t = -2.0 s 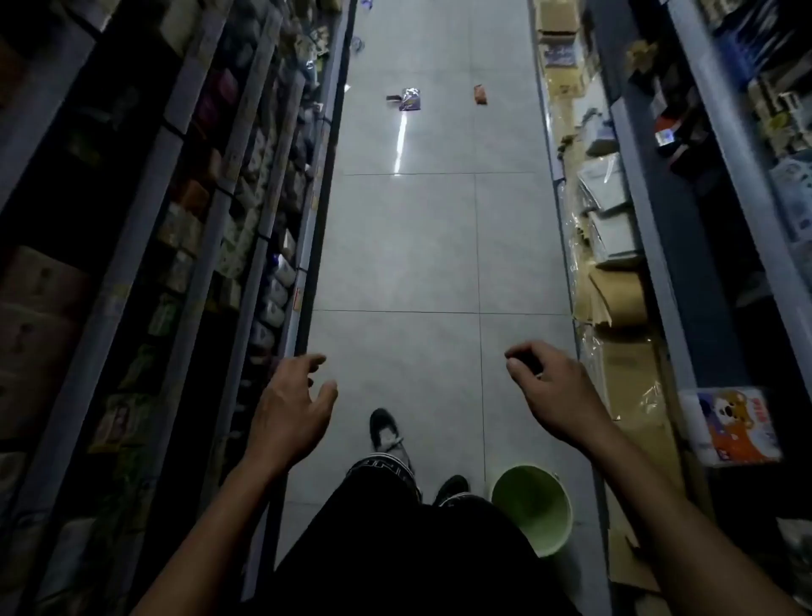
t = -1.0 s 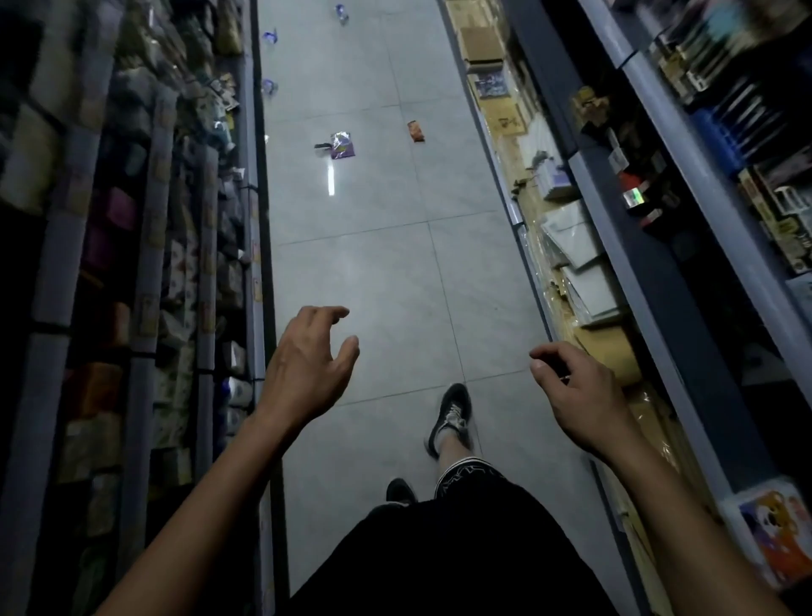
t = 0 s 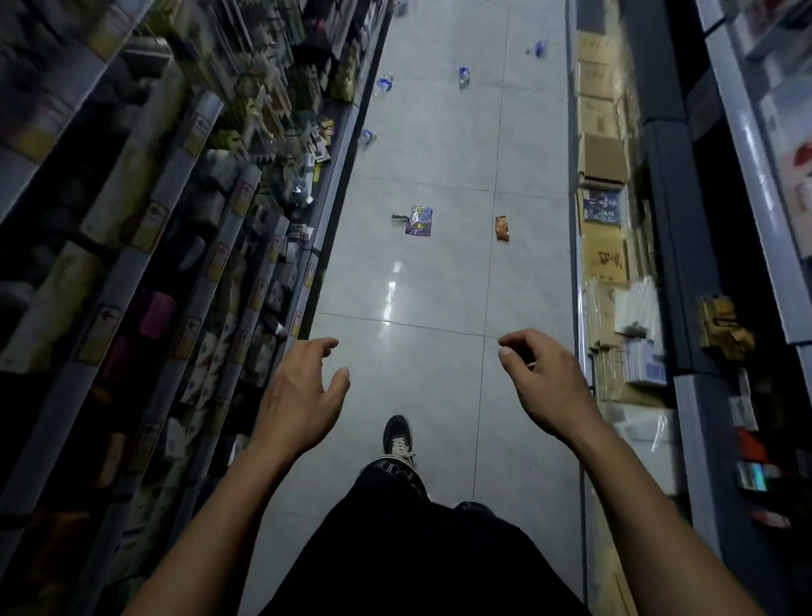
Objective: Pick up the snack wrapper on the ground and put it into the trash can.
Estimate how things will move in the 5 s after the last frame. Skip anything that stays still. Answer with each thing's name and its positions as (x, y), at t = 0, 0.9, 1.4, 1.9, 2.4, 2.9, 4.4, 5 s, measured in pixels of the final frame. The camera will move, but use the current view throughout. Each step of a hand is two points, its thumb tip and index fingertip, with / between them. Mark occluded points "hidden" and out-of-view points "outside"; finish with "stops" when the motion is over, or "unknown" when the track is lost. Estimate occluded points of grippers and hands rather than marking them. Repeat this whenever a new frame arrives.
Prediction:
purple cartoon snack wrapper: (419, 221) (419, 221) (419, 221) (419, 221) (419, 221) (419, 221) (421, 216) (439, 187)
small orange snack wrapper: (502, 227) (502, 227) (502, 227) (502, 227) (502, 227) (502, 227) (455, 222) (473, 186)
left hand: (343, 365)/(335, 340) (475, 135)/(471, 120) (436, 82)/(428, 74) (456, 19)/(454, 14) (486, 62)/(483, 62) (475, 174)/(475, 173) (429, 218)/(416, 206) (438, 179)/(435, 170)
right hand: (504, 347)/(499, 344) (593, 159)/(587, 162) (545, 49)/(539, 57) (543, 28)/(540, 31) (541, 82)/(537, 88) (508, 187)/(510, 189) (457, 224)/(456, 212) (475, 186)/(475, 176)

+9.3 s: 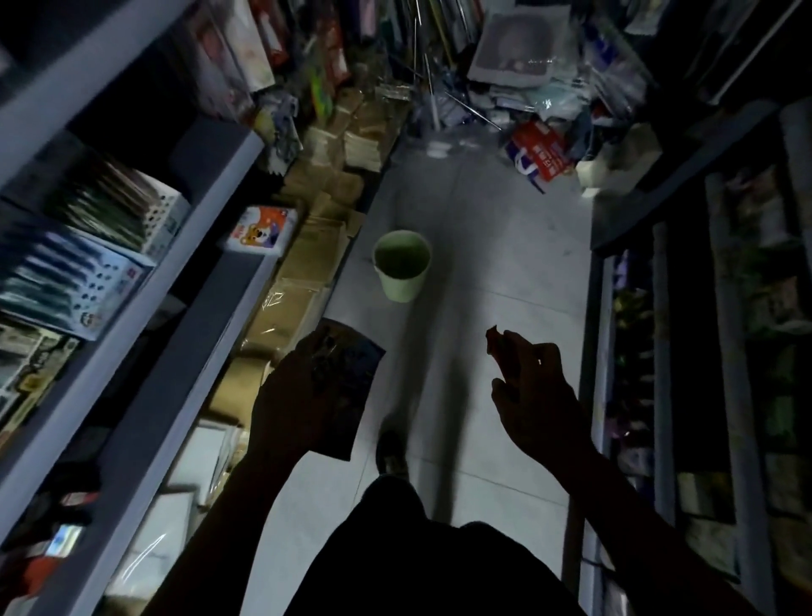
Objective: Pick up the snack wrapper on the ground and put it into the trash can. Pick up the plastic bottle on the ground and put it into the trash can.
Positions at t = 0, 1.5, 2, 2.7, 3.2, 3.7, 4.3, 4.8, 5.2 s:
purple cartoon snack wrapper: (345, 384) (376, 168) (389, 192) (399, 257) (403, 251) (403, 251) hidden hidden hidden
small orange snack wrapper: (497, 349) (443, 121) (417, 173) (407, 244) hidden hidden hidden hidden hidden
left hand: (343, 368)/(319, 328) (381, 141)/(359, 132) (395, 178)/(381, 170) (400, 243)/(392, 237) (398, 204)/(386, 198) (397, 120)/(377, 120) (402, 188)/(373, 200) (489, 316)/(472, 355) (473, 375)/(466, 418)
right hand: (497, 386)/(509, 337) (446, 138)/(437, 112) (421, 175)/(417, 176) (409, 244)/(412, 248) (422, 200)/(425, 199) (419, 120)/(414, 121) (408, 153)/(388, 154) (449, 260)/(415, 272) (414, 315)/(382, 334)

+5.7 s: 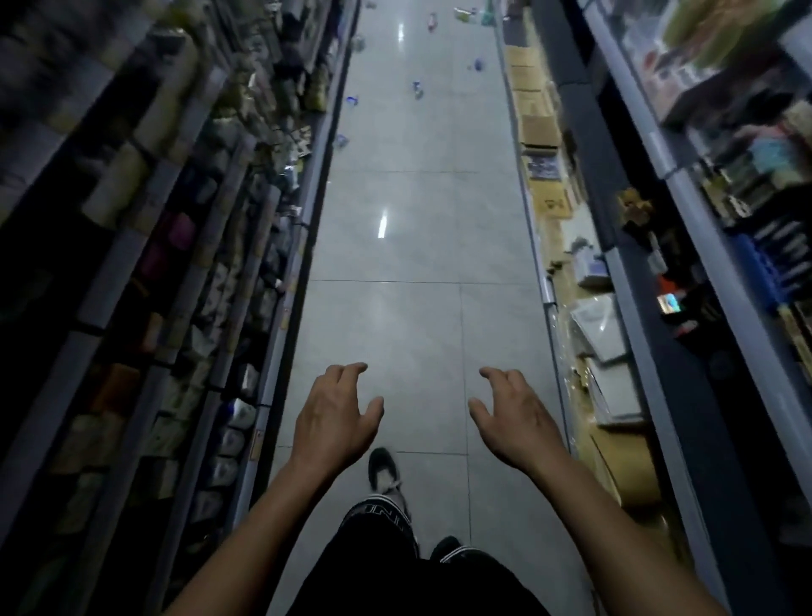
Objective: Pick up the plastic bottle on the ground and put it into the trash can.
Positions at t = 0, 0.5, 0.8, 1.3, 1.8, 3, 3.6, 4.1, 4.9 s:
left hand: (378, 394)/(361, 363) (337, 254)/(324, 234) (373, 192)/(365, 174) (426, 109)/(418, 97) (377, 67)/(365, 60) outside outside outside outside
right hand: (472, 394)/(484, 365) (422, 254)/(435, 235) (448, 215)/(463, 203) (483, 125)/(491, 121) (433, 55)/(438, 52) outside outside outside outside

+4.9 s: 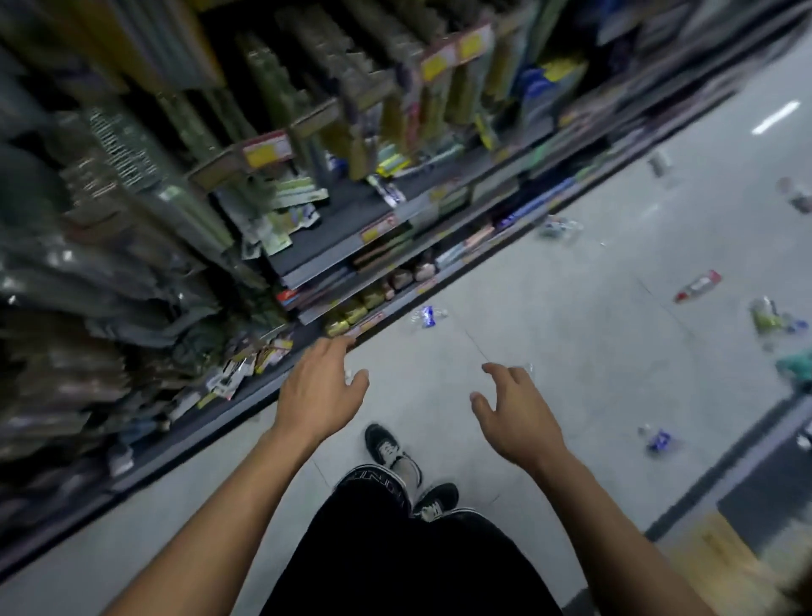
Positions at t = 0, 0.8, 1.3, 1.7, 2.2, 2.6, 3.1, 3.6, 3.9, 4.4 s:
small clear bottle with blue label: (332, 375) (332, 375) (332, 375) (332, 375) (342, 376) (359, 371) (341, 357) (266, 363) (227, 429) outside
larger clear bottle with blue label: (429, 316) (429, 316) (429, 316) (429, 316) (415, 341) (411, 346) (403, 326) (357, 300) (315, 332) (157, 546)
left hand: (365, 367)/(350, 339) (366, 346)/(354, 334) (379, 358)/(372, 349) (359, 377)/(351, 352) (350, 379)/(340, 368) (367, 374)/(357, 368) (355, 358)/(338, 352) (291, 354)/(248, 358) (248, 408)/(204, 429) outside
right hand: (476, 390)/(486, 363) (427, 324)/(426, 310) (419, 327)/(418, 314) (421, 334)/(412, 312) (412, 346)/(409, 331) (407, 353)/(399, 332) (396, 333)/(382, 308) (357, 308)/(330, 276) (322, 342)/(284, 317) (159, 567)/(112, 551)

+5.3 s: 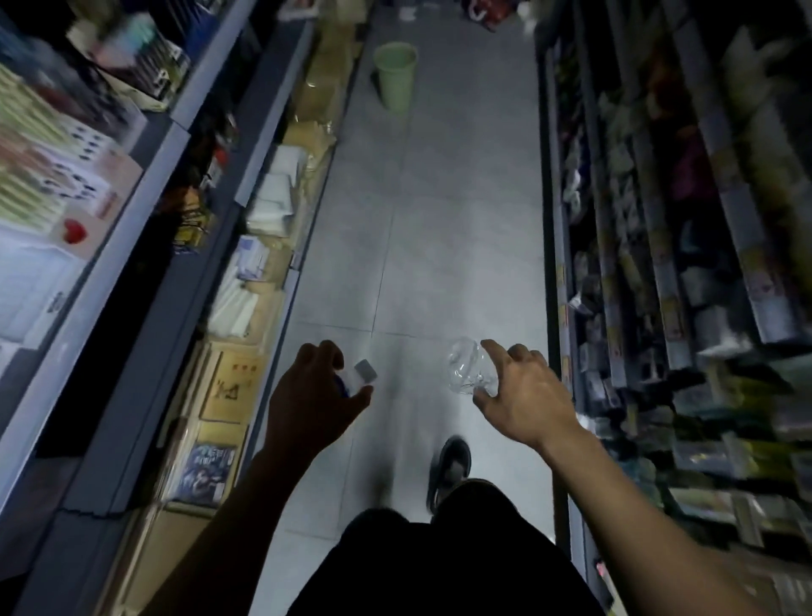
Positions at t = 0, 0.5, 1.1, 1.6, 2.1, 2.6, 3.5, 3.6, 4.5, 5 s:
small clear bottle with blue label: (348, 380) (384, 197) (380, 8) outside outside outside outside outside outside outside
larger clear bottle with blue label: (485, 373) (498, 227) (485, 112) (520, 37) outside outside outside outside outside (397, 28)
left hand: (373, 393)/(340, 367) (396, 260)/(365, 238) (394, 94)/(374, 70) (447, 10)/outside outside outside outside outside outside (390, 12)/(381, 25)
right hand: (476, 385)/(487, 341) (494, 232)/(498, 200) (482, 113)/(495, 95) (517, 31)/(525, 33) outside outside outside outside outside (393, 18)/(396, 29)

